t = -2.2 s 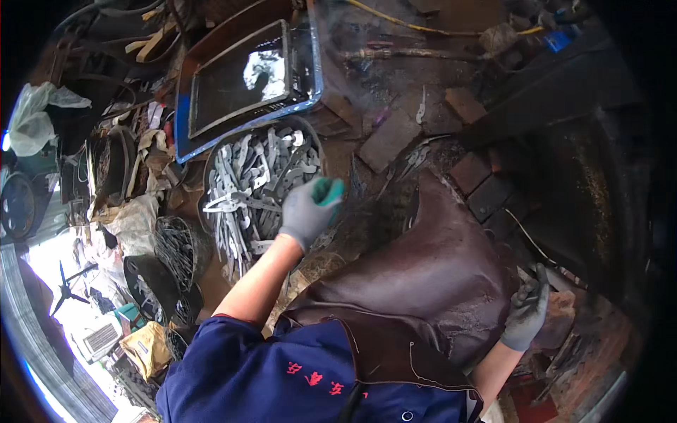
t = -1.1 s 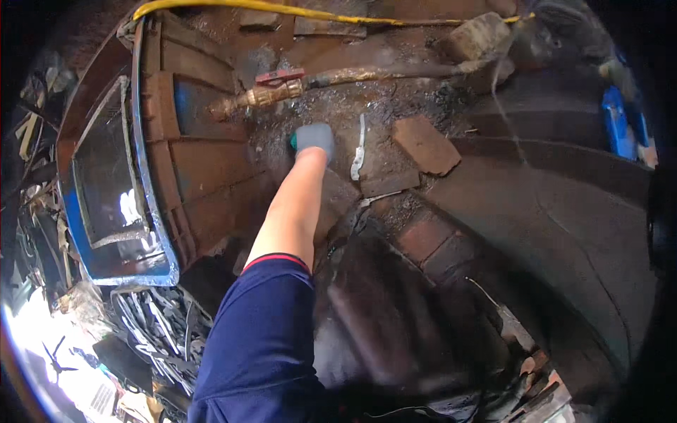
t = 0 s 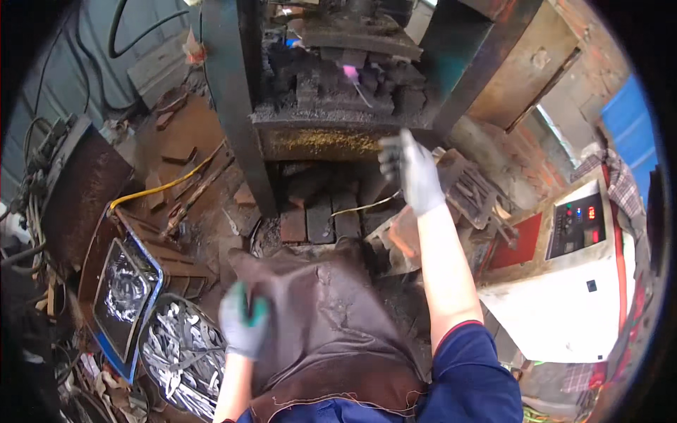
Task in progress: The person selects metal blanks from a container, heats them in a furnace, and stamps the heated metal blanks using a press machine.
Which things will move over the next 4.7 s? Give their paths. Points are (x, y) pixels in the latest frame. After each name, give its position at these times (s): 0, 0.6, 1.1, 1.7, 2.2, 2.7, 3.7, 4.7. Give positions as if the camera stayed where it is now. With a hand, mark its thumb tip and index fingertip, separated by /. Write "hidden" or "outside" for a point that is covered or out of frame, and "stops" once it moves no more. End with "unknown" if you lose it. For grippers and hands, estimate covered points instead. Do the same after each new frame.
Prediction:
left hand: (258, 303)/(242, 284) (294, 308)/(283, 285) (295, 307)/(285, 285) (302, 307)/(293, 283) (299, 309)/(287, 285) (298, 310)/(285, 289) (238, 347)/(218, 336) (191, 355)/(190, 361)
right hand: (404, 132)/(383, 146) (356, 90)/(345, 104) (354, 85)/(342, 101) (368, 207)/(352, 227) (342, 261)/(335, 266) (380, 136)/(365, 136) (158, 231)/(159, 218) (198, 309)/(199, 314)

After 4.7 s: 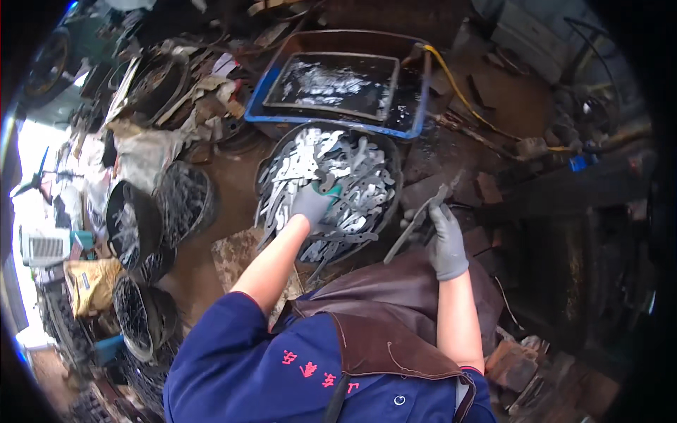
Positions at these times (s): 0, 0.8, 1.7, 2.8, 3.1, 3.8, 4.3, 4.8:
flat metal blank: (422, 217) (527, 379) (539, 384) (539, 384) (539, 384) (539, 384) hidden hidden
flat metal blank: hidden hidden (503, 277) (503, 326) (502, 348) (515, 397) hidden hidden
left hand: (336, 187)/(321, 185) (401, 165)/(395, 157) (508, 270)/(506, 269) (509, 331)/(507, 329) (515, 346)/(518, 346) (500, 327)/(500, 320) (384, 267)/(388, 244) (276, 202)/(256, 183)
right hand: (432, 204)/(419, 202) (519, 376)/(519, 368) (523, 376)/(521, 368) (517, 389)/(514, 380) (485, 375)/(477, 357) (509, 398)/(508, 389) (463, 239)/(455, 232) (327, 239)/(334, 224)

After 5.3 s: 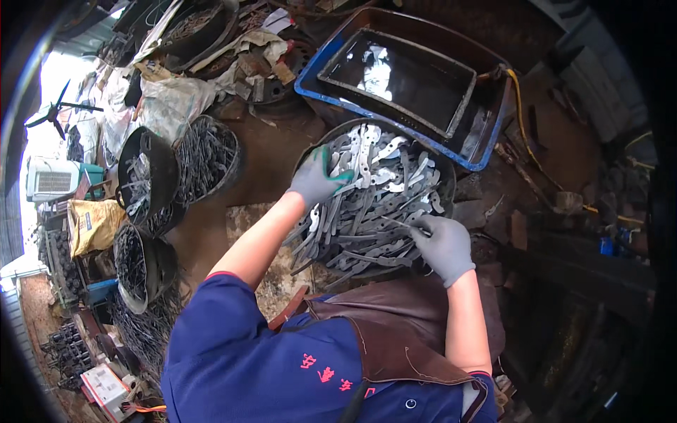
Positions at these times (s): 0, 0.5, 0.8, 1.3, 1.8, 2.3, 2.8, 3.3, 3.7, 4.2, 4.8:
flat metal blank: (407, 225) (414, 198) (416, 206) (394, 216) (401, 217) (422, 210) (416, 226) (401, 220) (389, 216) (392, 187) (400, 169)
left hand: (351, 174)/(325, 145) (371, 175)/(347, 137) (369, 172)/(349, 138) (262, 237)/(272, 231) (290, 225)/(288, 220) (399, 174)/(396, 149) (416, 203)/(409, 183) (369, 155)/(351, 129) (353, 160)/(353, 150) (362, 180)/(333, 133) (374, 160)/(353, 130)
right hand: (415, 228)/(415, 224) (403, 201)/(404, 192) (421, 207)/(409, 199) (406, 234)/(396, 227) (406, 234)/(399, 227) (427, 231)/(419, 228) (424, 242)/(416, 237) (416, 190)/(414, 189) (405, 223)/(398, 228) (408, 205)/(399, 208) (404, 181)/(398, 187)

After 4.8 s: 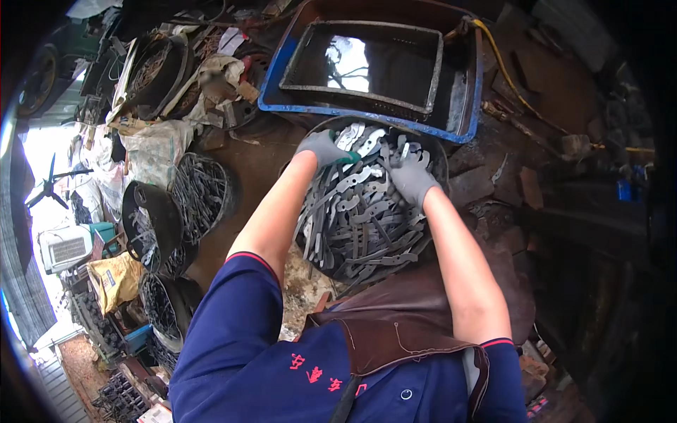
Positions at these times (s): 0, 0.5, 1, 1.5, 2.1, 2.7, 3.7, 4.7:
bundle of metal blanks: (354, 148) (358, 149) (373, 151) (371, 157) (369, 155) (364, 159) (439, 219) (483, 364)
left hand: (358, 159)/(331, 131) (358, 167)/(338, 137) (369, 178)/(353, 148) (365, 173)/(355, 142) (361, 169)/(352, 148) (359, 172)/(351, 153) (445, 231)/(460, 204) (480, 365)/(486, 363)
right hand: (394, 173)/(391, 180) (382, 169)/(381, 177) (386, 177)/(385, 180) (379, 182)/(378, 185) (418, 194)/(416, 196) (413, 194)/(413, 196) (421, 303)/(473, 252) (532, 360)/(537, 331)

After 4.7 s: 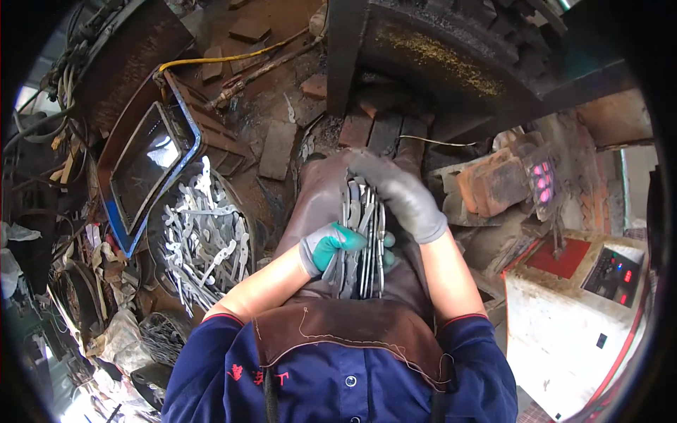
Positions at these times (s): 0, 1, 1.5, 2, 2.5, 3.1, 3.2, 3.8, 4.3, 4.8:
bundle of metal blanks: (361, 235) (372, 249) (373, 255) (364, 241) (392, 123) (398, 120) (392, 133) (359, 179) (388, 163) (383, 187)
left hand: (359, 239)/(388, 226) (377, 251)/(401, 240) (388, 256)/(404, 247) (372, 251)/(390, 237) (404, 124)/(407, 121) (392, 102)/(413, 100) (387, 113)/(408, 109) (353, 155)/(373, 148) (382, 157)/(398, 139) (377, 181)/(399, 171)
right hand: (394, 169)/(365, 151) (410, 192)/(383, 163) (400, 187)/(396, 148) (420, 178)/(412, 166) (410, 111)/(396, 105) (444, 88)/(447, 78) (437, 124)/(445, 98) (341, 261)/(331, 228) (449, 189)/(427, 166) (431, 189)/(418, 179)

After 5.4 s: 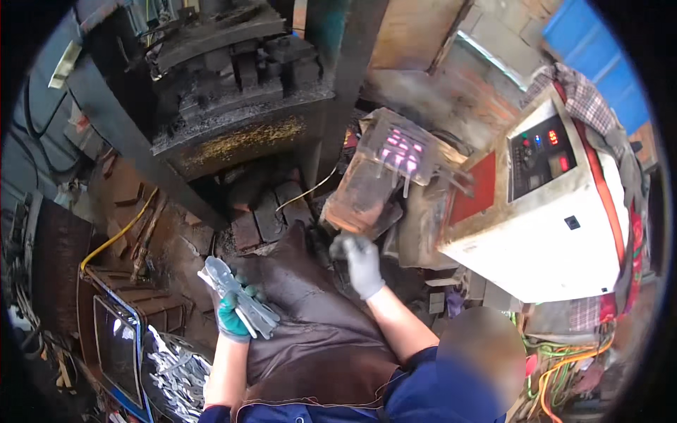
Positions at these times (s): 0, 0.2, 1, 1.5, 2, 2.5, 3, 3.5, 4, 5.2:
flat metal blank: (384, 157) (384, 157) (357, 168) (231, 78) (218, 83) (212, 85) (206, 87) (199, 89) hidden hidden
flat metal blank: hidden hidden hidden hidden (260, 273) (351, 205) (384, 169) hidden hidden hidden
left hand: (227, 294)/(232, 276) (230, 298)/(237, 278) (234, 302)/(235, 276) (234, 300)/(239, 275) (235, 290)/(241, 266) (236, 293)/(238, 274) (239, 293)/(238, 269) (240, 299)/(249, 276) (238, 299)/(246, 283) (238, 296)/(245, 274)
right hand: (345, 238)/(337, 242) (369, 206)/(360, 208) (369, 195)/(357, 202) (245, 82)/(239, 97) (272, 265)/(278, 265) (358, 234)/(350, 238) (380, 181)/(377, 180) (232, 88)/(221, 108) (194, 227)/(188, 221) (251, 89)/(243, 113)

